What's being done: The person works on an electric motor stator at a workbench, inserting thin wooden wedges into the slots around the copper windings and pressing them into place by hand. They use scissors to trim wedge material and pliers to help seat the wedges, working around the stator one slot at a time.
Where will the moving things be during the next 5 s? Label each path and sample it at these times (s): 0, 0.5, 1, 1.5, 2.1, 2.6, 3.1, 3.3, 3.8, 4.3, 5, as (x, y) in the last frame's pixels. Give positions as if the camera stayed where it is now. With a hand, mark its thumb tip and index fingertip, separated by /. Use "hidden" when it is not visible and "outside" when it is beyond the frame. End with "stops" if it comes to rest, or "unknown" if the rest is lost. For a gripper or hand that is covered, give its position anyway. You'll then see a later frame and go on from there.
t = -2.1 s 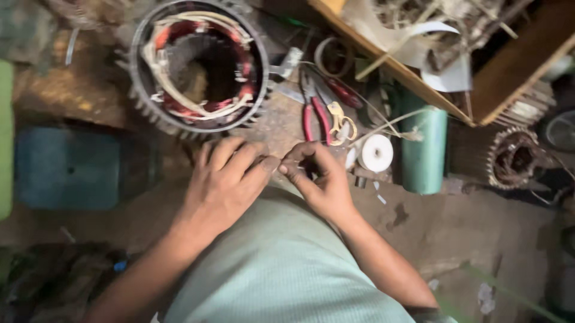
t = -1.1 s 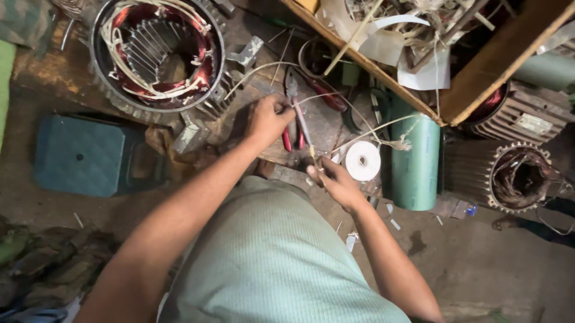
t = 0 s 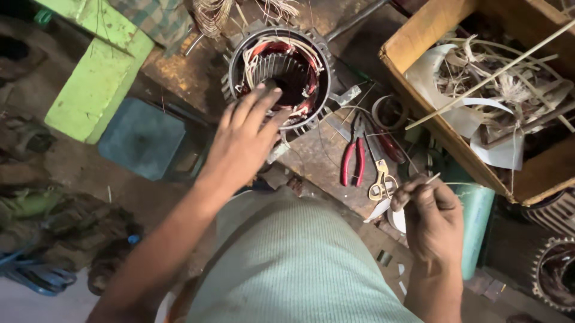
short thin cream sleeve piece: (428, 181) (488, 209) (313, 149) (302, 151) (310, 159) (322, 164) (290, 163) hidden hidden hidden hidden
left hand: (273, 132)/(284, 115) (156, 105)/(164, 108) (252, 168)/(251, 162) (242, 167)/(240, 166) (249, 169)/(252, 158) (251, 170)/(244, 161) (252, 183)/(249, 159) (260, 183)/(267, 168) (250, 167)/(255, 161) (262, 118)/(253, 108) (305, 203)/(304, 193)
right hand: (428, 189)/(413, 188) (483, 214)/(465, 216) (290, 157)/(301, 146) (279, 161)/(291, 149) (290, 165)/(298, 162) (298, 165)/(306, 163) (262, 169)/(271, 173) (304, 186)/(307, 185) outside outside/(376, 304) (380, 188)/(397, 170)

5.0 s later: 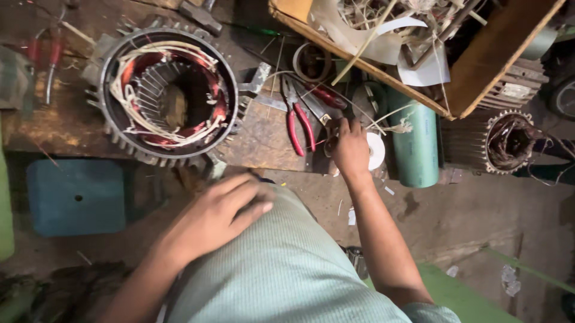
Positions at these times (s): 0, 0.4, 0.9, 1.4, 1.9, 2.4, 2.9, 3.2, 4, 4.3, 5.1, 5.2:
brass-handled scissors: (322, 115) (326, 119) (323, 152) (312, 153) (314, 152) (315, 122) stops
long thin cream sleeving strip: (314, 83) (314, 83) (292, 77) (316, 105) (308, 86) stops
short thin cream sleeve piece: hidden hidden hidden (278, 126) (273, 126) (315, 166) (329, 219) (318, 209) (299, 138) (309, 146) (312, 160) (311, 161)
left hand: (266, 208)/(260, 196) (271, 119)/(268, 86) (264, 117)/(260, 100) (291, 119)/(280, 110) (290, 118)/(282, 114) (321, 171)/(315, 169) (255, 138)/(268, 122) (100, 127)/(139, 117) (195, 213)/(199, 200) (194, 212)/(200, 198) (195, 215)/(202, 202) (197, 215)/(203, 202)
right hand: (331, 139)/(339, 116) (327, 137)/(338, 126) (320, 180)/(323, 181) (315, 180)/(310, 185) (313, 175)/(319, 179) (327, 166)/(322, 159) (330, 224)/(330, 215) (321, 208)/(317, 202) (300, 148)/(300, 132) (309, 159)/(307, 141) (309, 171)/(311, 156) (308, 173)/(310, 158)

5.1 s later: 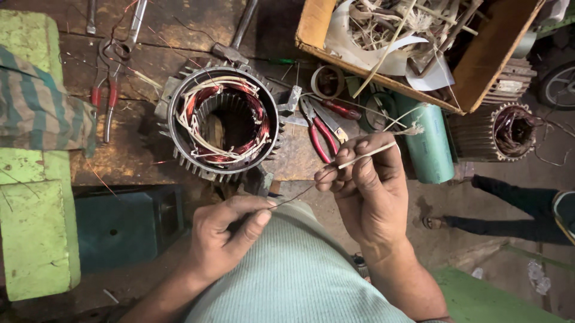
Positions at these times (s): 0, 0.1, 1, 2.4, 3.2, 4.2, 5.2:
short thin cream sleeve piece: (367, 155) (367, 156) (384, 168) (369, 193) hidden (269, 119) hidden
left hand: (266, 216)/(268, 205) (267, 216)/(269, 205) (273, 223)/(275, 211) (283, 230)/(281, 220) (331, 251)/(338, 255) unknown
right hand: (366, 163)/(364, 153) (367, 165)/(364, 154) (385, 176)/(377, 166) (349, 209)/(355, 195) (347, 270)/(352, 252) (275, 126)/(278, 115) (348, 149)/(354, 134)

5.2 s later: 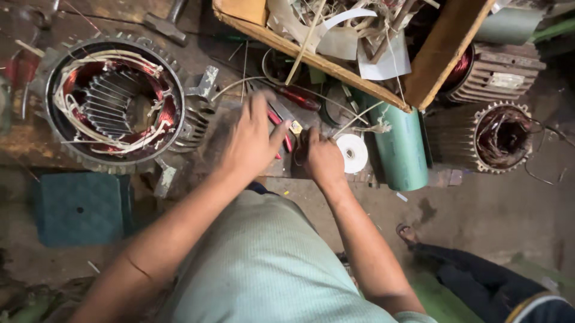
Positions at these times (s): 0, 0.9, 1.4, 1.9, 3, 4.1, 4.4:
brass-handled scissors: (295, 126) (306, 98) (303, 100) (248, 112) (227, 101) stops
long thick cream sleeving strip: (306, 41) outside outside outside stops
short thick cream sleeve piece: hidden (268, 51) (253, 60) (252, 162) (137, 221) (123, 217) hidden
left hand: (291, 119)/(271, 89) (248, 61)/(256, 39) (234, 70)/(243, 52) (239, 172)/(246, 175) (44, 236)/(58, 223) outside outside
right hand: (303, 145)/(309, 127) (314, 138)/(309, 137) (308, 144)/(317, 145) (277, 151)/(270, 134) (125, 230)/(129, 203) (115, 232)/(113, 218) (104, 244)/(86, 237)

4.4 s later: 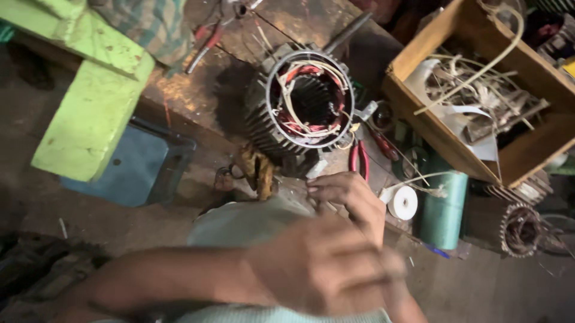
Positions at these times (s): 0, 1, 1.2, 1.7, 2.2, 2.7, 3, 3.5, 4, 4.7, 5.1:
short thin cream sleeve piece: hidden hidden hidden (301, 131) (305, 134) (301, 147) stops
flat steel scraping blade: hidden hidden hidden hidden (359, 161) (325, 177) (298, 190) (313, 163) (294, 197) (292, 195) (318, 162)
left hand: (385, 294)/(391, 273) (196, 177)/(194, 174) (309, 218)/(308, 205) (296, 136)/(291, 125) (293, 146)/(288, 134) (283, 190)/(278, 185) (284, 205)/(282, 203) (280, 213)/(278, 212) (284, 204)/(280, 203) (269, 215)/(274, 203) (278, 204)/(276, 194)
right hand: (318, 199)/(321, 189) (352, 162)/(358, 149) (361, 155)/(361, 128) (345, 151)/(359, 131) (350, 187)/(363, 163) (351, 204)/(352, 197) (323, 193)/(326, 184) (317, 186)/(323, 179) (314, 199)/(313, 188) (321, 198)/(310, 181) (336, 194)/(322, 174)

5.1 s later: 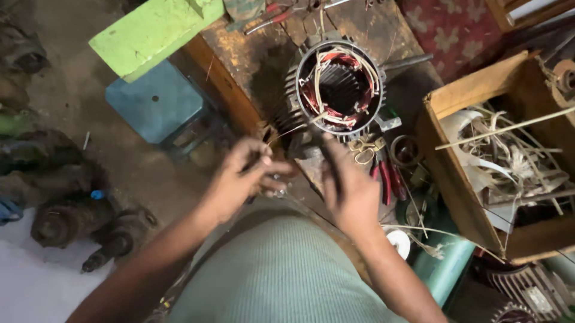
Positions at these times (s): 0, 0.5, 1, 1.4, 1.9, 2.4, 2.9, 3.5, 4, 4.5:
flat steel scraping blade: (319, 137) (279, 164) (289, 155) (303, 139) (317, 132) (300, 140) (286, 162) (275, 160) (281, 172) (283, 162)
left hand: (265, 162)/(268, 154) (249, 176)/(259, 164) (256, 165)/(269, 152) (251, 178)/(261, 162) (269, 166)/(277, 162) (252, 179)/(265, 161) (257, 178)/(261, 170) (248, 177)/(266, 161) (260, 178)/(265, 170) (251, 176)/(263, 165)
right hand: (323, 178)/(317, 147) (307, 187)/(297, 156) (312, 183)/(310, 150) (307, 182)/(300, 151) (319, 174)/(318, 147) (308, 186)/(301, 153) (308, 187)/(299, 158) (305, 183)/(297, 152) (308, 188)/(301, 163) (305, 184)/(298, 153)

